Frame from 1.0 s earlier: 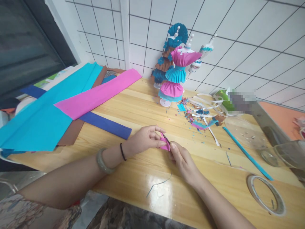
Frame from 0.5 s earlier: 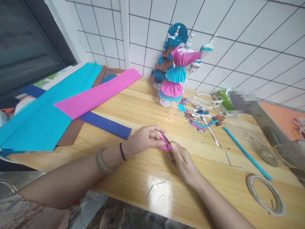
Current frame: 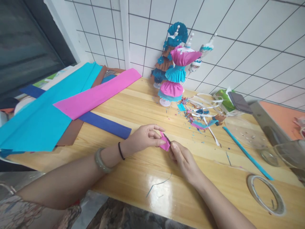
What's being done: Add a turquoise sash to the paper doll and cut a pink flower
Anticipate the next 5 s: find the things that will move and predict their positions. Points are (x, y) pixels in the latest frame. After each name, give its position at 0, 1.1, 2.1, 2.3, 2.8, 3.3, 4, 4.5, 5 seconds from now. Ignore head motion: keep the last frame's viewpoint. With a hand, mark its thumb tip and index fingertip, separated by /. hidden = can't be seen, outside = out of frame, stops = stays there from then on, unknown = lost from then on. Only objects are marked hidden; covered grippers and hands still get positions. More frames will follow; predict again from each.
small folded pink crepe paper: (165, 144) (162, 141) (163, 143) (162, 145) (161, 143) (164, 139) (160, 130) (162, 134) (163, 135)
black-bladed thread snips: (170, 143) (173, 140) (177, 139) (176, 141) (178, 140) (180, 138) (169, 144) (170, 146) (171, 143)
left hand: (166, 143)/(165, 132) (164, 139)/(164, 129) (166, 148)/(165, 130) (166, 149)/(166, 132) (167, 155)/(168, 130) (169, 145)/(167, 145) (164, 133)/(164, 135) (167, 140)/(166, 140) (167, 140)/(166, 142)
right hand: (172, 144)/(174, 157) (176, 141)/(172, 151) (170, 141)/(170, 150) (167, 143)/(167, 150) (167, 142)/(168, 148) (171, 139)/(170, 147) (171, 142)/(165, 152) stops

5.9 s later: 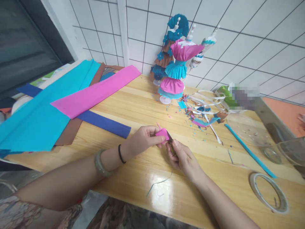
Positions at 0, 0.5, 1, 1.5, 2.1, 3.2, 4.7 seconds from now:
left hand: (168, 139)/(166, 141) (168, 140)/(165, 141) (166, 139)/(165, 142) (166, 139)/(165, 143) (165, 140)/(163, 144) (164, 142)/(161, 146) (165, 143)/(161, 147)
right hand: (172, 140)/(168, 153) (172, 141)/(169, 154) (173, 142)/(171, 155) (172, 143)/(171, 157) (171, 145)/(171, 159) (171, 146)/(172, 160) (169, 147)/(174, 161)

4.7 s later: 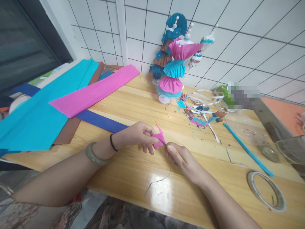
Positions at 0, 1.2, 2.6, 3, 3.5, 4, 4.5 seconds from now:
left hand: (163, 142)/(159, 146) (162, 143)/(160, 146) (165, 143)/(162, 147) (166, 143)/(164, 148) stops

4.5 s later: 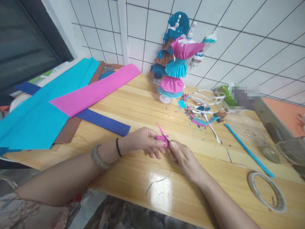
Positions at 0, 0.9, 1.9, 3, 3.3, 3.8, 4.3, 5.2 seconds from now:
small folded pink crepe paper: (163, 141) (163, 141) (162, 140) (160, 136) (160, 136) (159, 131) (163, 139) (163, 140)
black-bladed thread snips: (169, 142) (169, 142) (170, 142) (170, 141) (170, 141) (171, 141) (175, 140) (174, 141)
left hand: (167, 144)/(165, 150) (167, 144)/(164, 150) (165, 141)/(163, 146) (163, 137)/(162, 140) (163, 136)/(162, 139) (161, 131)/(159, 134) (168, 140)/(163, 144) (166, 140)/(162, 145)
right hand: (171, 143)/(171, 157) (170, 142)/(173, 157) (172, 143)/(176, 157) (172, 143)/(177, 156) (172, 144)/(177, 156) (172, 144)/(176, 155) (163, 145)/(164, 149) (163, 147)/(163, 150)

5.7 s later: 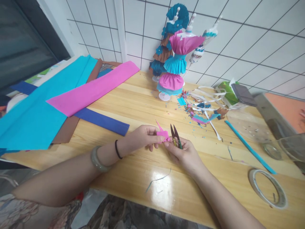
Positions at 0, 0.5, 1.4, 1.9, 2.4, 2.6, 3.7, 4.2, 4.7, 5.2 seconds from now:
small folded pink crepe paper: (163, 135) (160, 133) (157, 128) (160, 134) (161, 139) stops
black-bladed thread snips: (176, 137) (178, 135) (169, 140) (169, 141) (168, 143) stops
left hand: (166, 139)/(164, 143) (162, 134)/(160, 138) (159, 130)/(158, 133) (162, 135)/(160, 139) (163, 141)/(161, 144) stops
right hand: (162, 143)/(164, 148) (167, 139)/(164, 137) (171, 139)/(160, 142) (171, 139)/(163, 147) (170, 140)/(164, 152) (170, 140)/(164, 152) (170, 141)/(166, 153) (169, 141)/(167, 154) (170, 142)/(169, 156) (170, 143)/(169, 156)

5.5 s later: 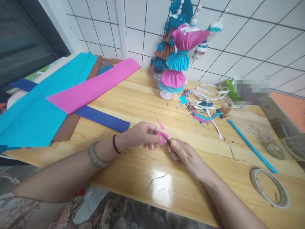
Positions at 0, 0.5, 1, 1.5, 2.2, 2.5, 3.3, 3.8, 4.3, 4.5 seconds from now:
left hand: (165, 140)/(163, 143) (164, 139)/(162, 142) (164, 136)/(161, 140) (161, 133)/(160, 139) (163, 133)/(158, 138) (163, 133)/(159, 137) stops

